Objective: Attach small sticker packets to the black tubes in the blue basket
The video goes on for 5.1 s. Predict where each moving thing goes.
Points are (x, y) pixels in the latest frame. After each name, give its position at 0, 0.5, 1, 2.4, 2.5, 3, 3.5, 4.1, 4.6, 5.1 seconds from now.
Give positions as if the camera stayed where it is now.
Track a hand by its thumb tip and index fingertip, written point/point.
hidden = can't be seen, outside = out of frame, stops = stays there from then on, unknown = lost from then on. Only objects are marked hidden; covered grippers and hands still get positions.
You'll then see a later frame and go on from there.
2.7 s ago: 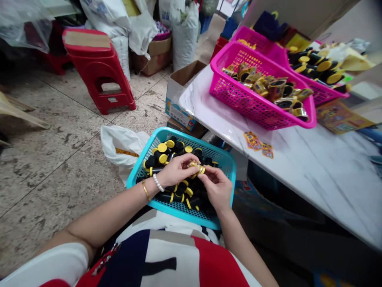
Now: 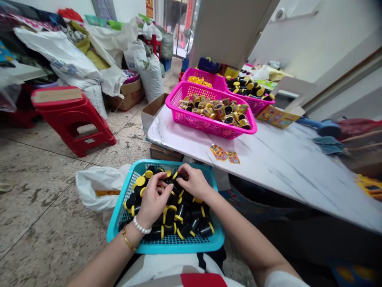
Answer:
black tube with yellow cap: (178, 177) (239, 186) (241, 198) hidden hidden (206, 205) (203, 193) (198, 195) (201, 196) (194, 201)
colorful gold sticker packet: hidden hidden (221, 148) (192, 192) (191, 192) (187, 192) (188, 192) (186, 194) (190, 193) (190, 198)
left hand: (173, 182)/(169, 174) (205, 180)/(204, 184) (220, 147)/(218, 150) (195, 195)/(194, 195) (192, 194)/(191, 194) (186, 193)/(180, 195) (187, 193)/(183, 194) (186, 193)/(184, 195) (186, 193)/(184, 183) (190, 197)/(191, 193)
right hand: (178, 179)/(176, 171) (239, 178)/(234, 176) (241, 185)/(234, 188) (197, 198)/(190, 200) (195, 200)/(187, 198) (203, 209)/(197, 194) (208, 196)/(208, 188) (198, 198)/(204, 192) (198, 204)/(204, 192) (199, 206)/(197, 196)

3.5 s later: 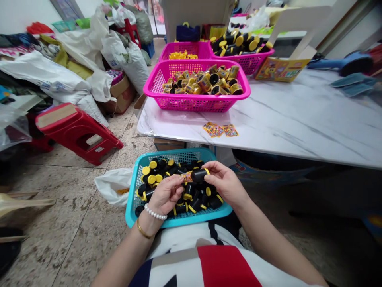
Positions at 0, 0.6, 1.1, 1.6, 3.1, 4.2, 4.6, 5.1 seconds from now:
black tube with yellow cap: (200, 175) (196, 177) (198, 178) (193, 183) (182, 185) hidden hidden hidden
colorful gold sticker packet: (187, 177) (186, 179) (188, 177) (189, 182) (181, 184) hidden hidden hidden
colorful gold sticker packet: hidden hidden hidden hidden hidden (190, 167) (182, 186) (178, 182)
left hand: (185, 178)/(183, 179) (184, 178)/(185, 180) (184, 178)/(182, 169) (189, 181)/(191, 177) (176, 173)/(188, 185) (190, 178)/(191, 175) (179, 179)/(180, 184) (172, 175)/(174, 179)
right hand: (205, 176)/(205, 168) (196, 180)/(202, 174) (197, 186)/(201, 174) (199, 187)/(194, 179) (188, 190)/(184, 187) (200, 169)/(194, 168) (191, 179)/(190, 182) (182, 183)/(182, 179)

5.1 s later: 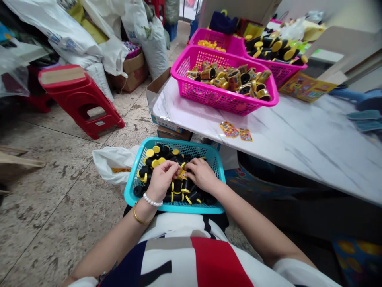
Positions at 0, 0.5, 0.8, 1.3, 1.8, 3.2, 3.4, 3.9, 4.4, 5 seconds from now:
colorful gold sticker packet: (182, 172) (187, 176) (198, 174) (192, 178) (196, 171) (191, 176) (189, 172) (187, 169) (188, 171) (187, 174)
black tube with yellow cap: hidden hidden hidden hidden hidden (199, 169) (205, 163) (200, 171) (197, 173) (192, 175)
left hand: (180, 164)/(180, 168) (188, 170)/(188, 166) (188, 171)/(186, 174) (192, 174)/(189, 177) (186, 172)/(189, 174) (190, 174)/(189, 175) (187, 171)/(186, 173) (186, 168)/(184, 170) (187, 167)/(185, 171) (197, 176)/(195, 169)
right hand: (185, 174)/(185, 171) (189, 176)/(190, 180) (194, 173)/(189, 176) (194, 172)/(192, 178) (202, 169)/(202, 178) (207, 171)/(197, 167) (205, 168)/(200, 161) (200, 174)/(203, 167) (195, 178)/(198, 171) (195, 181)/(195, 169)

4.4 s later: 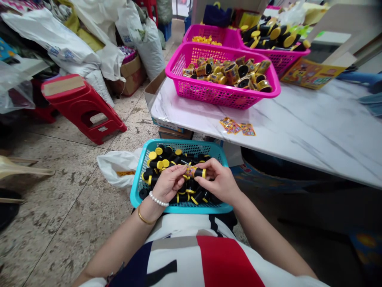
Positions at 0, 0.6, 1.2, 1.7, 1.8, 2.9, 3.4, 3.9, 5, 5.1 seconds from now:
colorful gold sticker packet: hidden hidden hidden hidden hidden hidden hidden (232, 125) (227, 123) (207, 150)
left hand: (189, 168)/(188, 171) (200, 175)/(198, 169) (198, 174)/(198, 167) (193, 168)/(196, 174) (192, 168)/(194, 177) unknown
right hand: (198, 178)/(201, 170) (198, 180)/(198, 169) (198, 175)/(199, 169) (199, 178)/(199, 174) (198, 178)/(198, 175) (221, 151)/(217, 149) (213, 186)/(211, 178) (232, 123)/(233, 124) (230, 129)/(228, 128) (215, 146)/(213, 146)

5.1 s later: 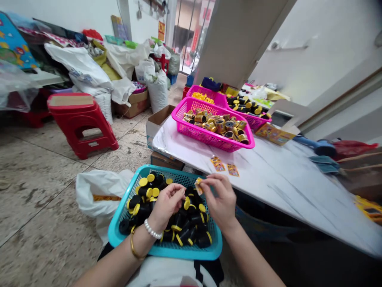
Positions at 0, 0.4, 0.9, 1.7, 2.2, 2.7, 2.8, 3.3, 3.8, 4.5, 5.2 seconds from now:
colorful gold sticker packet: (199, 186) (186, 197) (186, 201) (187, 199) (186, 201) (185, 201) (185, 203) (183, 200) stops
left hand: (186, 189)/(185, 191) (187, 195)/(185, 193) (184, 195)/(182, 194) (180, 193)/(183, 196) (185, 197)/(185, 197) (185, 196)/(185, 199) (185, 196)/(184, 199) (184, 194)/(183, 196) (182, 193)/(182, 197) (188, 197)/(188, 197) (191, 201)/(191, 196)
right hand: (206, 183)/(204, 183) (193, 193)/(191, 194) (190, 198)/(188, 198) (192, 196)/(190, 200) (190, 199)/(188, 203) (180, 245)/(178, 244) (180, 243)/(180, 244) (195, 204)/(197, 195) (192, 202)/(197, 197) (190, 208)/(190, 195) (191, 208)/(191, 199)

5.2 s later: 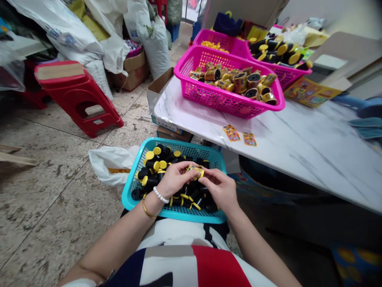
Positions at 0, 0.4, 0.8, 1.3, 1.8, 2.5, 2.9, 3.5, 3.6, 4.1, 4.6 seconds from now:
colorful gold sticker packet: (195, 171) (192, 170) (196, 172) (196, 178) (286, 68) hidden hidden hidden hidden hidden hidden
black tube with yellow cap: (198, 172) (196, 172) (196, 172) (198, 180) (286, 68) hidden hidden hidden hidden hidden hidden
colorful gold sticker packet: hidden hidden hidden hidden hidden (230, 131) (190, 166) (199, 170) (198, 172) (197, 175) (194, 171)
left hand: (201, 173)/(200, 168) (199, 170)/(198, 169) (195, 167)/(195, 170) (197, 169)/(196, 178) (193, 165)/(198, 170) (194, 166)/(192, 171) (195, 167)/(195, 167) (190, 167)/(191, 169) (188, 166)/(191, 169) (193, 170)/(196, 172) (196, 172)/(193, 176)
right hand: (201, 179)/(201, 171) (198, 178)/(198, 171) (202, 176)/(200, 166) (200, 182)/(198, 176) (289, 78)/(295, 67) (238, 127)/(237, 131) (198, 168)/(195, 167) (199, 168)/(198, 173) (200, 168)/(198, 175) (199, 171)/(199, 182) (198, 172)/(198, 175)

